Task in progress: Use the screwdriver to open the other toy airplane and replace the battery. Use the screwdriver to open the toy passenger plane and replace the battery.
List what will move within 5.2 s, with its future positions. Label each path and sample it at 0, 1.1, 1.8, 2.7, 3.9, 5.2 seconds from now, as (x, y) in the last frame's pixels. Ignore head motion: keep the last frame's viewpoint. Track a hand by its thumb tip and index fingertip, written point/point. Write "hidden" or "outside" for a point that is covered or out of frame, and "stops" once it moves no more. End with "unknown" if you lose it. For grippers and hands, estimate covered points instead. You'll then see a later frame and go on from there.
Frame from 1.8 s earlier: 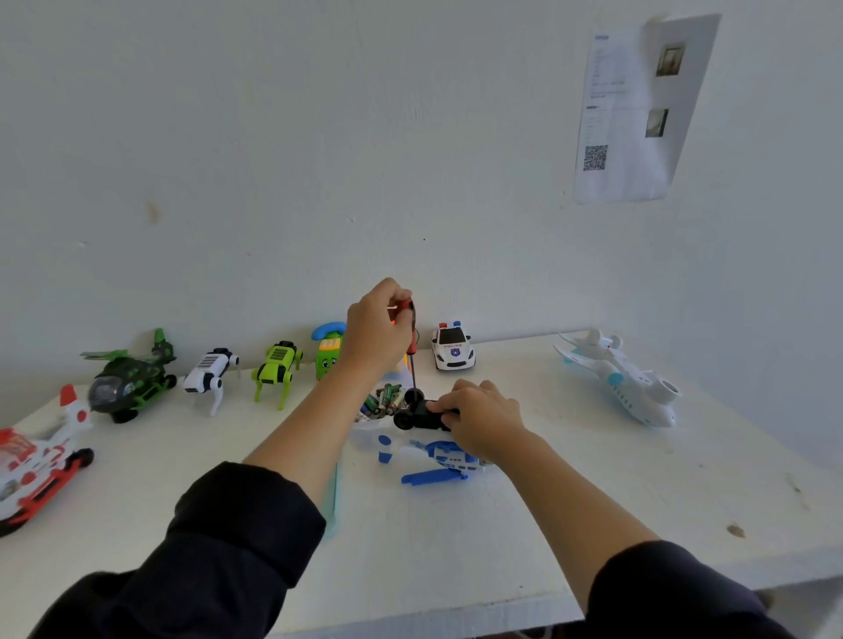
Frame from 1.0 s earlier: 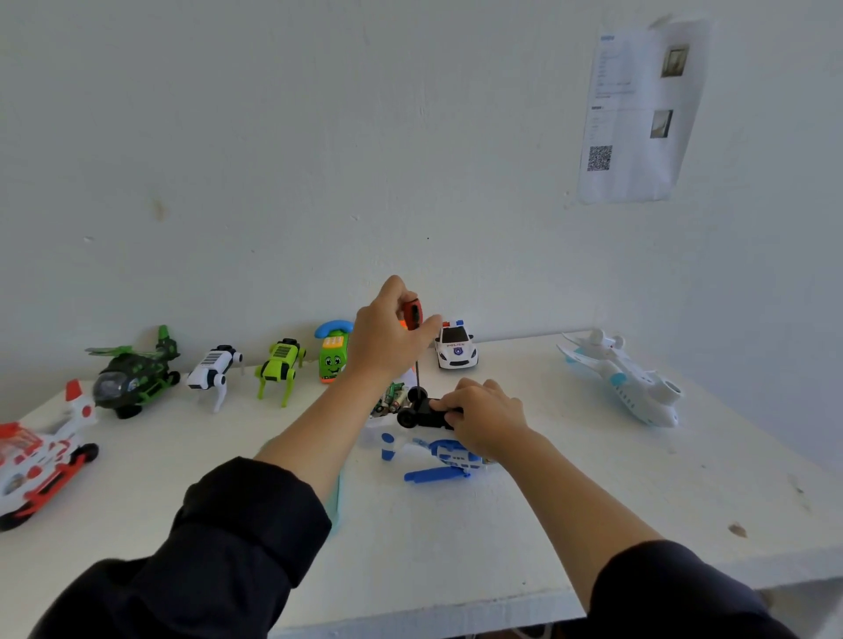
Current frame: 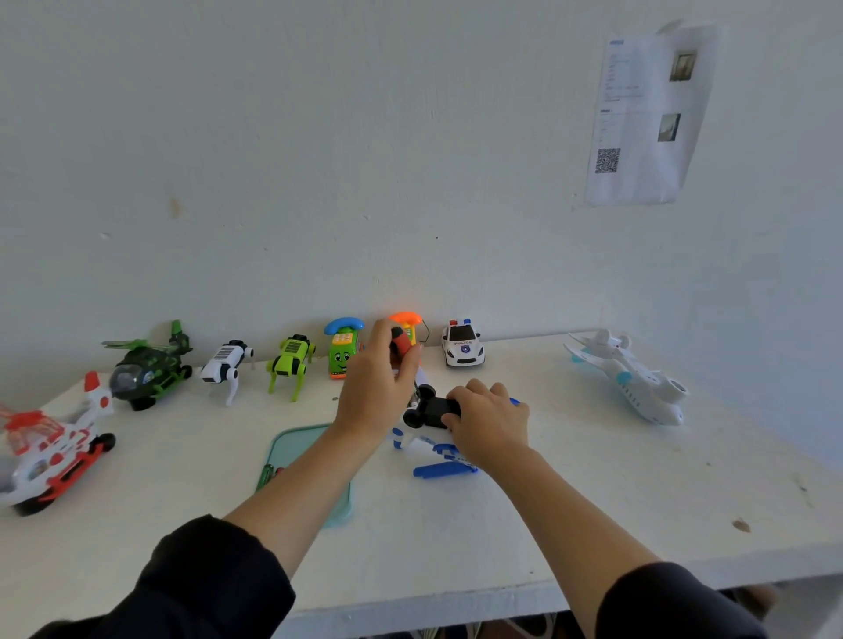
red-handled screwdriver: (406, 361) (360, 462) (383, 483) stops
blue and white toy helicopter: (449, 441) (456, 438) (499, 350) (179, 424) (171, 443) (171, 443)
white toy passenger plane: (634, 378) (634, 378) (634, 378) (634, 378) (634, 378) (534, 400)
left hand: (414, 342)/(400, 339) (358, 415)/(342, 420) (418, 414)/(402, 412) (186, 445)/(148, 436) (421, 394)/(423, 396) (452, 460)/(446, 464)
right hand: (446, 406)/(448, 395) (432, 452)/(453, 407) (507, 339)/(506, 354) (406, 438)/(429, 396) (543, 425)/(567, 379) (581, 453)/(566, 414)

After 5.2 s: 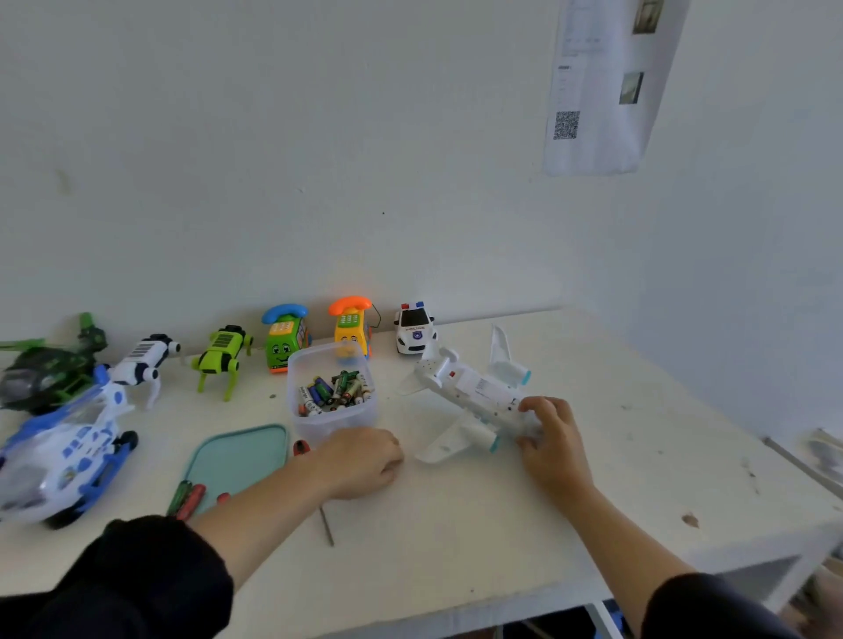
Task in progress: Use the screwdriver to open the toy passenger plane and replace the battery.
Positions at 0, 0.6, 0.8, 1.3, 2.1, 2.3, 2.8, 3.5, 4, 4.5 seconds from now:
red-handled screwdriver: (320, 507) (327, 491) (315, 493) (299, 531) (295, 522) (293, 525) (320, 473) (363, 386) (368, 390) (389, 381)
white toy passenger plane: (479, 397) (441, 427) (451, 421) (447, 448) (446, 466) (449, 463) (430, 446) stops
white battery cover: (490, 393) (461, 418) (470, 409) (468, 420) (446, 426) (440, 428) (426, 431) stops
left hand: (394, 464)/(389, 467) (330, 456)/(323, 458) (313, 466)/(316, 452) (320, 466)/(320, 425) (314, 475)/(324, 433) (318, 472)/(327, 421) (340, 445)/(343, 419) (362, 376)/(336, 343) (369, 377)/(346, 346) (402, 355)/(386, 342)
right hand: (532, 447)/(515, 408) (489, 445)/(509, 419) (500, 430)/(513, 413) (500, 392)/(465, 396) (434, 471)/(440, 459) (449, 441)/(463, 427) (460, 448)/(429, 405) (428, 447)/(427, 403) stops

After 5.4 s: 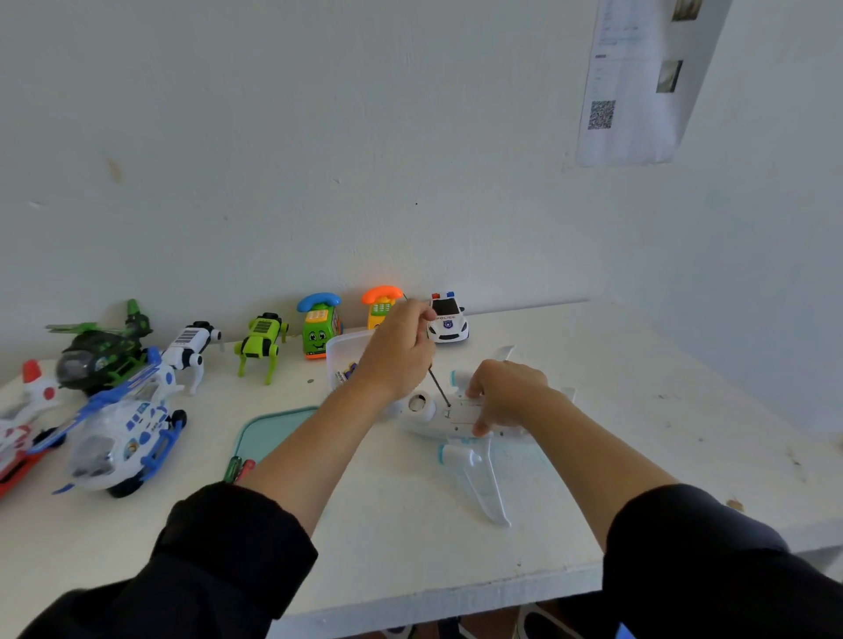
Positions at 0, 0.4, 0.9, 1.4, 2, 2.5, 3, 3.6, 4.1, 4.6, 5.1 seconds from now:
red-handled screwdriver: (429, 369) (436, 372) (447, 383) (444, 362) (444, 366) (439, 366) (439, 365) (439, 371) (446, 367) (453, 365) (398, 382)
left hand: (417, 334)/(437, 323) (449, 333)/(425, 349) (462, 319)/(470, 306) (471, 337)/(445, 331) (448, 317)/(460, 318) (453, 330)/(429, 339) (445, 324)/(456, 311) (453, 329)/(429, 357) (449, 331)/(462, 333) (462, 348)/(468, 338) (383, 348)/(370, 365)

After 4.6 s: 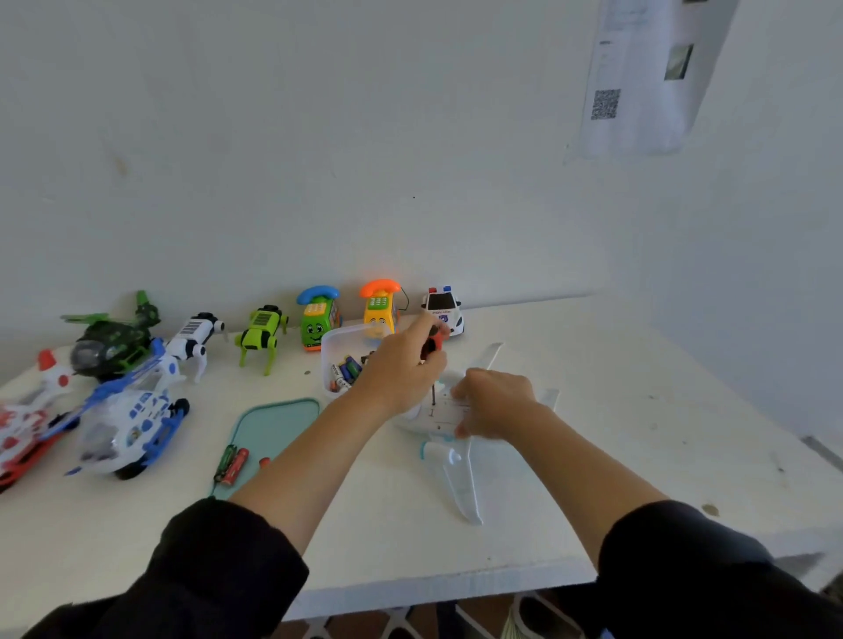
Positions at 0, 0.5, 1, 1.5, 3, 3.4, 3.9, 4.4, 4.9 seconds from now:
red-handled screwdriver: (433, 365) (382, 380) (387, 391) (379, 393) (428, 368) (433, 364) (407, 360) (420, 359) (438, 384)
left hand: (443, 348)/(449, 338) (366, 347)/(354, 363) (369, 361)/(361, 372) (354, 366)/(352, 379) (433, 338)/(416, 349) (425, 350)/(436, 343) (406, 338)/(401, 324) (423, 311)/(409, 340) (451, 304)/(438, 330)
right hand: (453, 428)/(456, 393) (470, 423)/(460, 402) (470, 424)/(461, 402) (469, 423)/(457, 401) (454, 416)/(442, 389) stops

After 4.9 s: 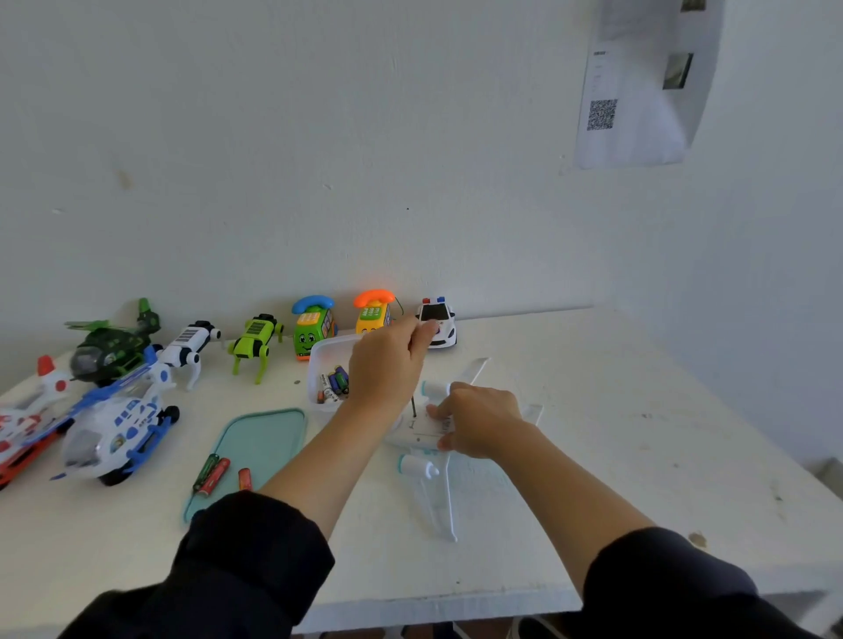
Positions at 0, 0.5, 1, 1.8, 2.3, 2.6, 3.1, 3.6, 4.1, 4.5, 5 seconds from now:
red-handled screwdriver: (412, 399) (398, 373) (407, 374) (375, 388) (361, 398) (349, 407) (341, 393) (359, 389) (394, 381) (380, 387) (381, 401)
white battery cover: (429, 424) (430, 424) (428, 425) (431, 424) (432, 423) (431, 422) (435, 417) (549, 370) (590, 460) stops
left hand: (426, 319)/(415, 344) (412, 323)/(391, 340) (432, 336)/(404, 350) (370, 350)/(356, 354) (339, 369)/(334, 380) (322, 386)/(318, 394) (311, 376)/(309, 382) (332, 371)/(329, 370) (370, 357)/(370, 359) (356, 354)/(350, 363) (367, 373)/(357, 376)
right hand: (433, 435)/(425, 404) (433, 435)/(427, 405) (431, 435)/(427, 405) (433, 438)/(425, 401) (435, 439)/(433, 399) (435, 436)/(428, 395) (435, 424)/(438, 396) (550, 387)/(532, 379) (601, 461)/(598, 458) (471, 443)/(481, 417) (468, 445)/(467, 423)

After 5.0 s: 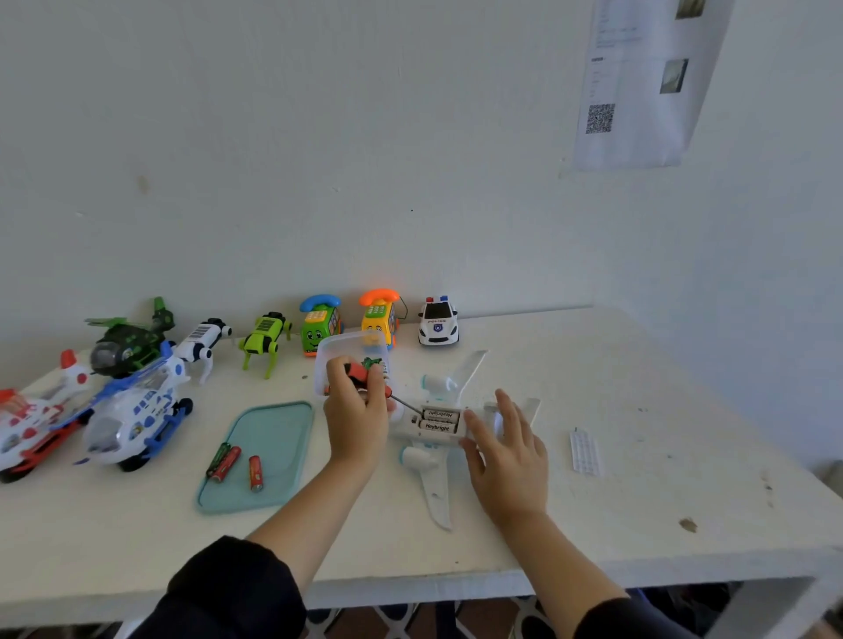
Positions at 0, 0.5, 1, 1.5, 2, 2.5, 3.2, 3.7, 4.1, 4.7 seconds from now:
red-handled screwdriver: (385, 391) (397, 396) (395, 395) (370, 410) (350, 415) (323, 420) (412, 349) (418, 392) (407, 393) (391, 394)
white toy passenger plane: (450, 424) (453, 423) (452, 423) (452, 422) (454, 424) (454, 422) (453, 422) (453, 423) (458, 399) (453, 421)
white AA battery: (441, 412) (441, 412) (441, 412) (443, 411) (431, 397) (418, 383) hidden hidden hidden hidden
left hand: (371, 365)/(363, 368) (388, 373)/(381, 375) (384, 369)/(374, 373) (341, 398)/(351, 403) (437, 389)/(441, 382) (403, 388)/(399, 389) (415, 324)/(405, 320) (409, 364)/(404, 370) (478, 423)/(474, 417) (385, 367)/(376, 371)
right hand: (468, 434)/(468, 414) (468, 433)/(469, 411) (466, 433)/(469, 411) (467, 432)/(468, 411) (467, 433)/(469, 410) (466, 433)/(468, 412) (466, 442)/(470, 411) (466, 450)/(470, 411) (469, 457)/(472, 415) (467, 447)/(470, 410)

